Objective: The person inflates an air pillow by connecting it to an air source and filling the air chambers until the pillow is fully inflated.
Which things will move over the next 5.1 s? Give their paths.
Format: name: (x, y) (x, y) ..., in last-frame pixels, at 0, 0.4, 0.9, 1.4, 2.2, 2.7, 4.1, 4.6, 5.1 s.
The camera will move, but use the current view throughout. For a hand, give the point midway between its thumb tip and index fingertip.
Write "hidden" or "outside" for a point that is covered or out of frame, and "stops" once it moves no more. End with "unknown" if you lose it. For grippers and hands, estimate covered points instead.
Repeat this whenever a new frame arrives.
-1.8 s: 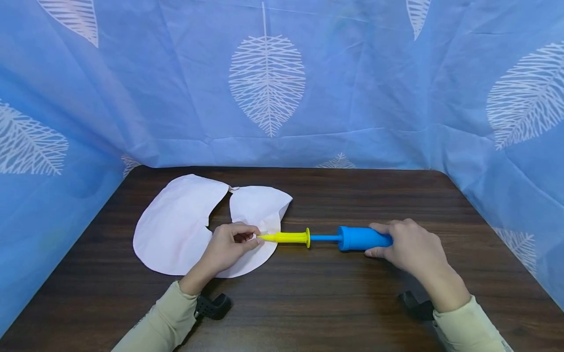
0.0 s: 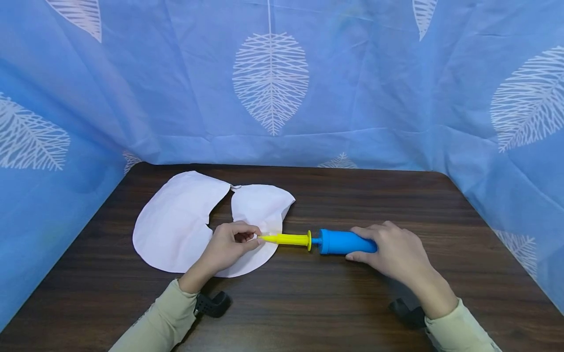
blue and yellow hand pump: (330, 242) (358, 243) (369, 243) (354, 242) (326, 243) (359, 240) (327, 242) (352, 240) (366, 240)
right hand: (357, 244) (391, 246) (408, 244) (384, 243) (351, 244) (391, 242) (351, 242) (383, 242) (400, 240)

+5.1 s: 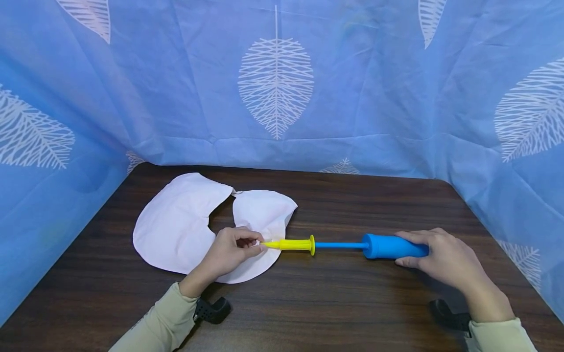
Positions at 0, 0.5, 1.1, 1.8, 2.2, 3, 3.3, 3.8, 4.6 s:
blue and yellow hand pump: (368, 246) (348, 246) (328, 249) (357, 248) (365, 249) (329, 251) (329, 250) (349, 250) (352, 251)
right hand: (402, 248) (378, 248) (353, 250) (391, 250) (401, 250) (354, 253) (355, 252) (381, 254) (384, 254)

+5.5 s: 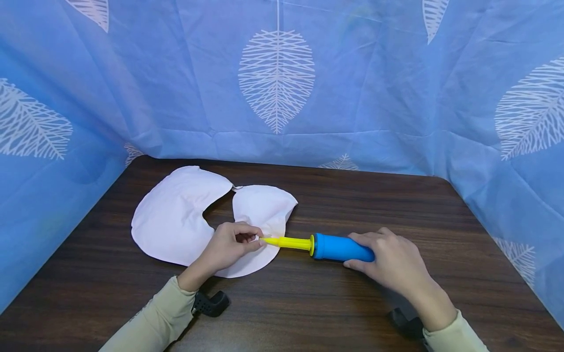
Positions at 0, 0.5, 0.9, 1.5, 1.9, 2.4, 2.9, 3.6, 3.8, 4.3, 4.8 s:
blue and yellow hand pump: (327, 246) (354, 245) (365, 244) (354, 245) (337, 246) (326, 247) (339, 246) (369, 243) (369, 243) (355, 244) (327, 247)
right hand: (354, 249) (387, 247) (403, 246) (387, 247) (365, 248) (353, 249) (369, 247) (408, 245) (407, 245) (388, 245) (355, 248)

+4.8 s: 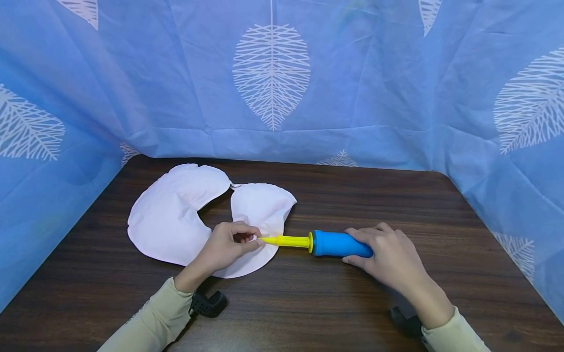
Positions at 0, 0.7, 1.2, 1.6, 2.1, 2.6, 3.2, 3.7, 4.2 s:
blue and yellow hand pump: (325, 243) (329, 244) (350, 241) (361, 241) (363, 240) (353, 241) (330, 245) (326, 246) (330, 246)
right hand: (353, 244) (357, 245) (384, 243) (396, 241) (400, 242) (384, 243) (356, 247) (351, 249) (358, 248)

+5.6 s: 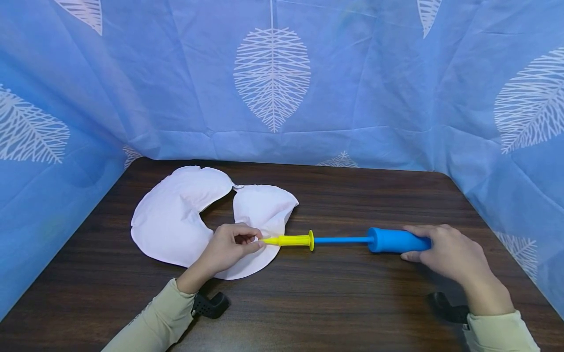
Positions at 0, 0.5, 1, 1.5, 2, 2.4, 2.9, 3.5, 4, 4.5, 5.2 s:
blue and yellow hand pump: (371, 241) (360, 241) (326, 242) (340, 242) (371, 239) (363, 238) (330, 243) (336, 242) (364, 239) (365, 238) (327, 244)
right hand: (409, 242) (393, 242) (352, 243) (369, 241) (408, 240) (398, 239) (358, 243) (365, 243) (400, 240) (400, 240) (353, 246)

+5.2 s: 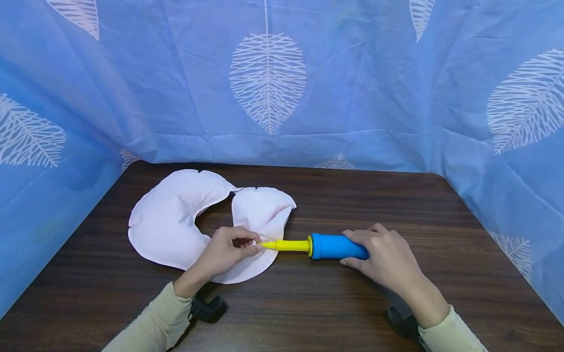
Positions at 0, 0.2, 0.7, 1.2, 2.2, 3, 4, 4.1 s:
blue and yellow hand pump: (324, 246) (325, 247) (361, 243) (366, 242) (327, 246) (367, 241) (347, 243) (338, 245)
right hand: (350, 247) (354, 246) (396, 244) (402, 243) (354, 245) (404, 241) (378, 244) (367, 245)

